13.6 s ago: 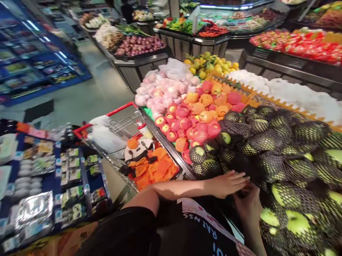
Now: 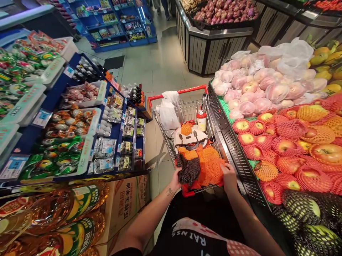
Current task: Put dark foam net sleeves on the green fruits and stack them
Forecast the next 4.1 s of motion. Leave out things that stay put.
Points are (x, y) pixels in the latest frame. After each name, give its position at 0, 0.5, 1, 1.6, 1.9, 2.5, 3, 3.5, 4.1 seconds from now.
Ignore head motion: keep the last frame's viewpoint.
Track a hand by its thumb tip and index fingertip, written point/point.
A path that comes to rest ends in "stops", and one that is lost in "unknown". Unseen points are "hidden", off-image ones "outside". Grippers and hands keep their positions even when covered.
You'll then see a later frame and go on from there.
bunch of dark foam net sleeves: (189, 169) (209, 190) (266, 211) outside outside outside stops
left hand: (183, 167)/(187, 167) (212, 199)/(212, 185) (258, 202)/(264, 194) outside unknown
right hand: (220, 163)/(222, 164) (202, 196)/(204, 182) outside unknown

